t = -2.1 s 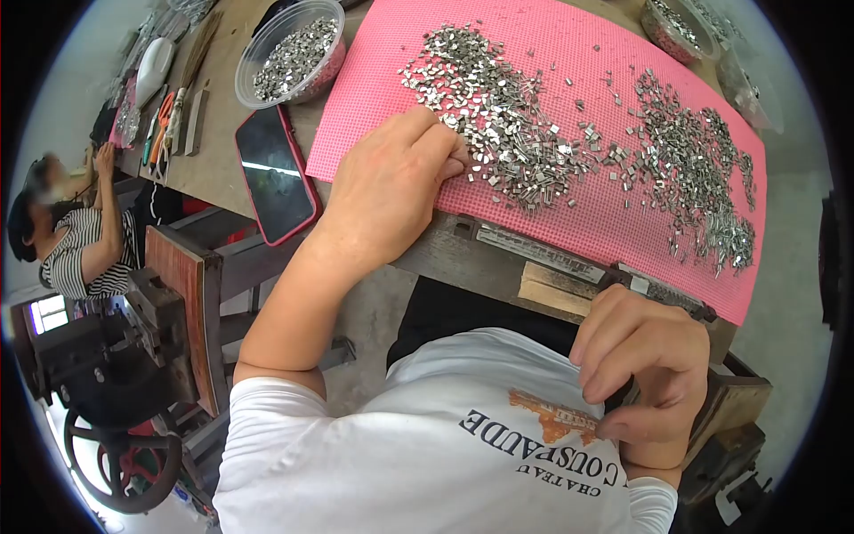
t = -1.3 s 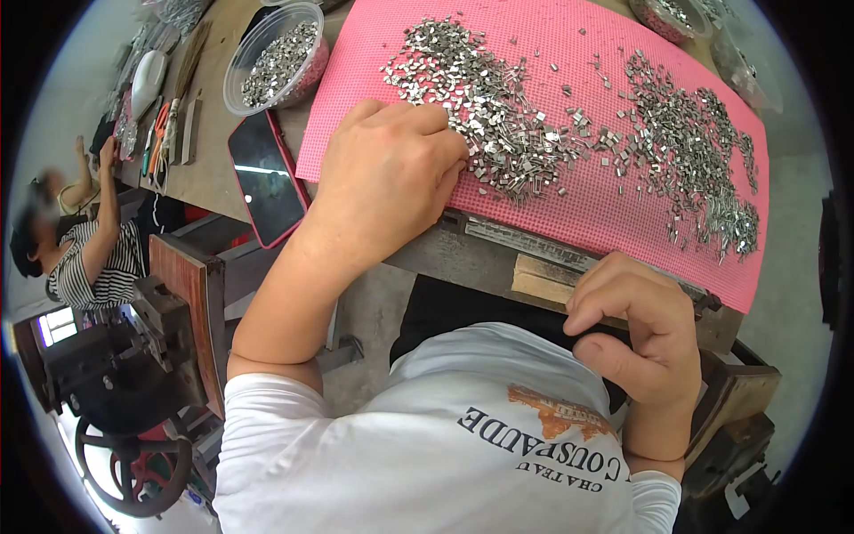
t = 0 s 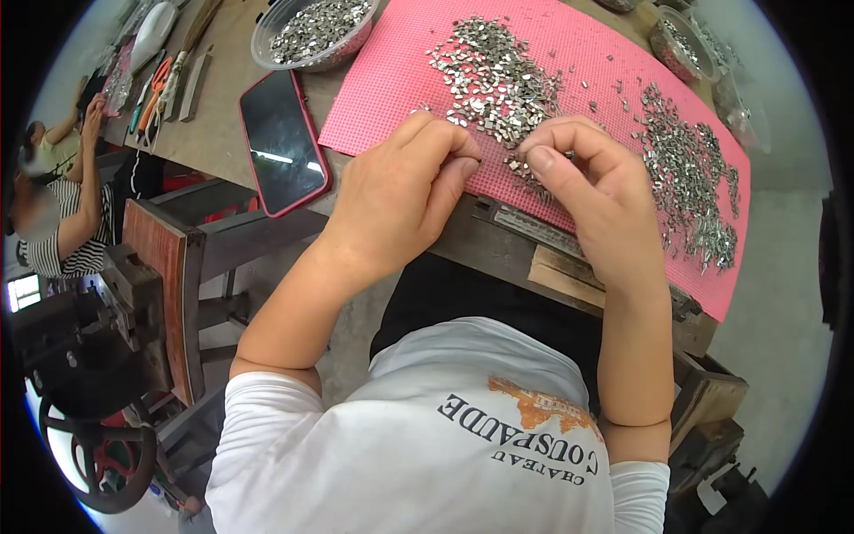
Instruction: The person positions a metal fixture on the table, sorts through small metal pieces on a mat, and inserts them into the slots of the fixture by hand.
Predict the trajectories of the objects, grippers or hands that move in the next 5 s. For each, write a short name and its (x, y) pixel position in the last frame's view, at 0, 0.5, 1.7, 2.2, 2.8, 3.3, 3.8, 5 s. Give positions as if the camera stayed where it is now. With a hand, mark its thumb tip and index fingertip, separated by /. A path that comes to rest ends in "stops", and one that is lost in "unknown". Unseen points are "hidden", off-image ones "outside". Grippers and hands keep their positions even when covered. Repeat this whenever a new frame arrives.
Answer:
long hinged metal fixture: (574, 246) (574, 246) (574, 246) (574, 246) (561, 260) (545, 266) (561, 268) (603, 271)
small silver metal piece: (519, 152) (665, 252) (663, 288) (662, 290) hidden hidden hidden hidden
left hand: (471, 167)/(464, 157) (537, 234)/(539, 229) (636, 291)/(657, 290) (634, 283)/(653, 283) (630, 289)/(662, 267) (571, 275)/(605, 271) (575, 276)/(609, 269) (571, 282)/(607, 263)
right hand: (529, 157)/(528, 159) (662, 252)/(662, 244) (658, 308)/(670, 297) (660, 303)/(673, 297) (661, 311)/(682, 301) (655, 319)/(684, 303) (656, 316)/(685, 301) (638, 251)/(626, 212)

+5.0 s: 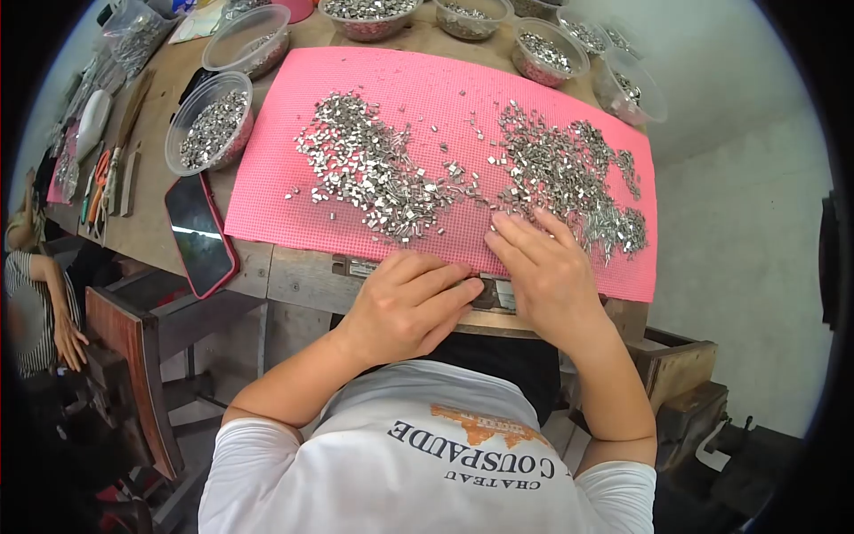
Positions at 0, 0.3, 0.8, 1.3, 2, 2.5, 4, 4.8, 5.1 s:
small silver metal piece: hidden hidden hidden hidden (479, 236) (474, 235) (520, 287) hidden hidden
left hand: (455, 308)/(478, 284) (440, 272)/(454, 254) (435, 231)/(443, 221) (461, 228)/(472, 217) (465, 239)/(466, 230) (460, 242)/(464, 228) (501, 291)/(514, 282) (492, 304)/(518, 286) (496, 301)/(522, 286)
right hand: (517, 264)/(492, 233) (536, 295)/(513, 274) (537, 282)/(531, 261) (522, 239)/(517, 224) (515, 230)/(520, 225) (511, 230)/(513, 223) (534, 299)/(540, 284) stops

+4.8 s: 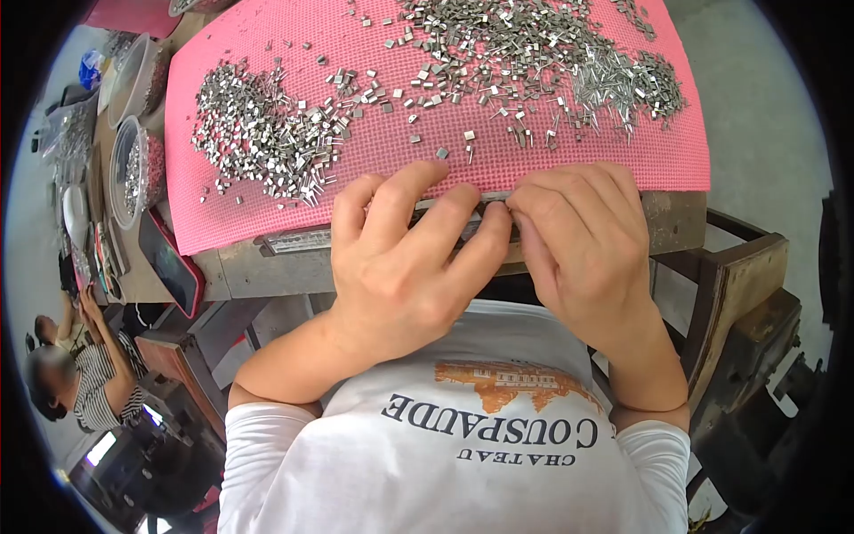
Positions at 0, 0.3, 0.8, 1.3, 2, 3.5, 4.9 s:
small silver metal piece: hidden hidden hidden (416, 141) (420, 142) (424, 150) (494, 206)
left hand: (466, 242)/(491, 210) (467, 237)/(494, 209) (430, 161)/(444, 127) (389, 128)/(406, 110) (396, 144)/(406, 121) (398, 160)/(402, 139) (463, 210)/(474, 199)
right hand: (526, 214)/(523, 199) (531, 216)/(523, 198) (523, 211)/(520, 198) (478, 146)/(476, 136) (469, 147)/(476, 147) (480, 161)/(475, 154) (581, 205)/(587, 198)

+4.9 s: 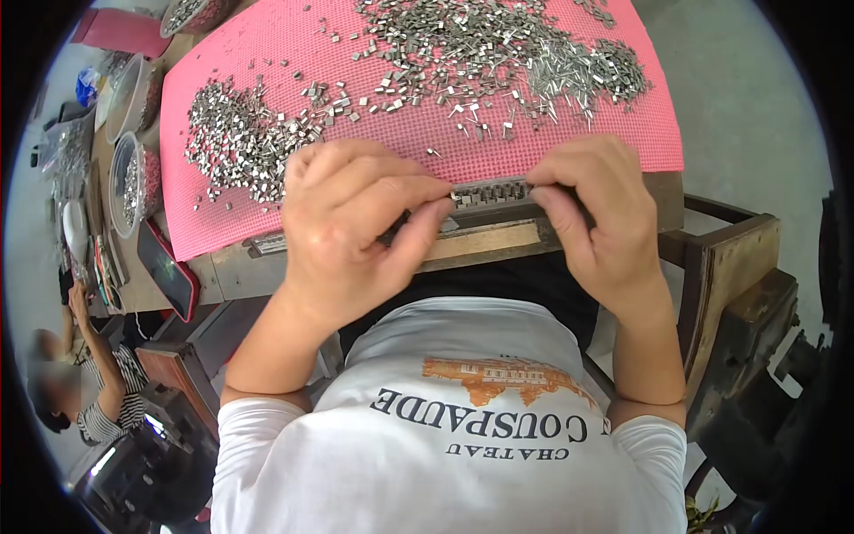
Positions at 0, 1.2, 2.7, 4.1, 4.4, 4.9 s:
left hand: (424, 202)/(431, 190) (441, 215)/(448, 197) (361, 129)/(359, 112) (370, 125)/(369, 112) (367, 137)/(366, 121) (366, 136)/(366, 124)
right hand: (539, 189)/(541, 181) (518, 196)/(521, 188) (462, 152)/(459, 141) (433, 109)/(438, 105) (419, 90)/(423, 78) (432, 85)/(438, 83)

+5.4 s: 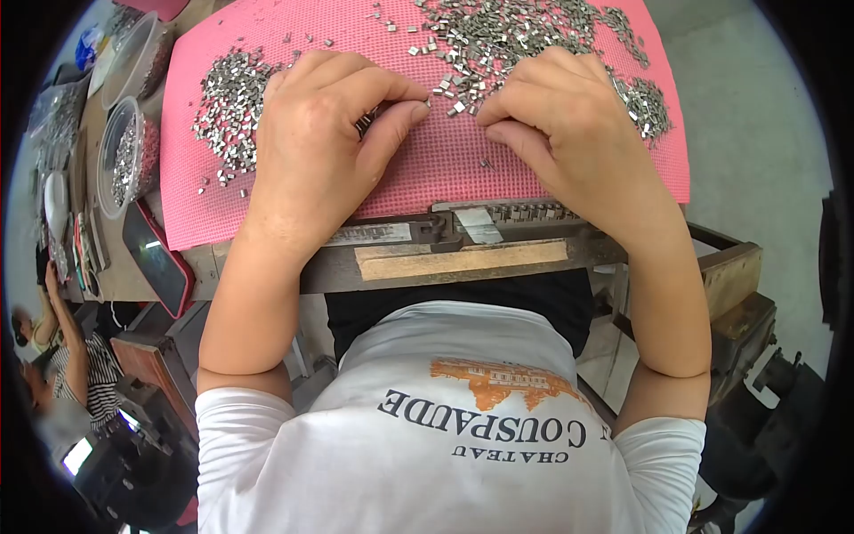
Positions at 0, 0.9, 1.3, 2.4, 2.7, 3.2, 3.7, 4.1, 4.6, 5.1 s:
long hinged metal fixture: (447, 228) (447, 228) (447, 228) (470, 230) (442, 223) (576, 264) (569, 231) (572, 257) (564, 242) (564, 242)
small silver metal piece: (428, 103) (454, 120) (569, 214) hidden hidden hidden hidden hidden hidden hidden
left hand: (414, 111)/(408, 100) (436, 131)/(435, 115) (547, 218)/(558, 207) (398, 259)/(401, 212) (291, 248)/(276, 207) (522, 325)/(598, 325) (528, 244)/(572, 162) (528, 262)/(579, 222) (465, 174)/(477, 142) (476, 171)/(470, 162)
right hand: (495, 130)/(499, 127) (595, 179)/(588, 173) (583, 210)/(588, 198) (578, 216)/(593, 203) (605, 207)/(614, 189) (622, 209)/(629, 200) (594, 248)/(625, 208) (592, 271)/(609, 264) (659, 168)/(666, 157) (667, 151)/(668, 145)

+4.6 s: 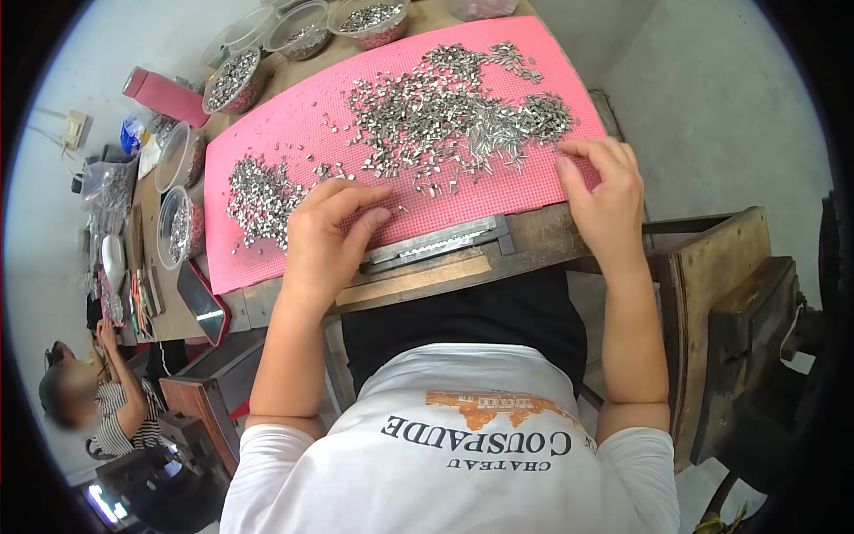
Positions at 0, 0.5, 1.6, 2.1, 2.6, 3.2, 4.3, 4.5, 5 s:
left hand: (385, 214)/(386, 189) (400, 211)/(392, 205) (426, 231)/(428, 221) (437, 240)/(443, 229) (436, 242)/(445, 231) (369, 191)/(374, 173) (405, 186)/(400, 179) (415, 203)/(405, 196) (427, 220)/(417, 207)
right hand: (564, 161)/(568, 148) (566, 142)/(567, 137) (481, 225)/(485, 216) (485, 230)/(482, 219) (487, 228)/(480, 218) (489, 191)/(490, 184) (471, 234)/(457, 224) (463, 197)/(459, 187) (235, 17)/(243, 23)

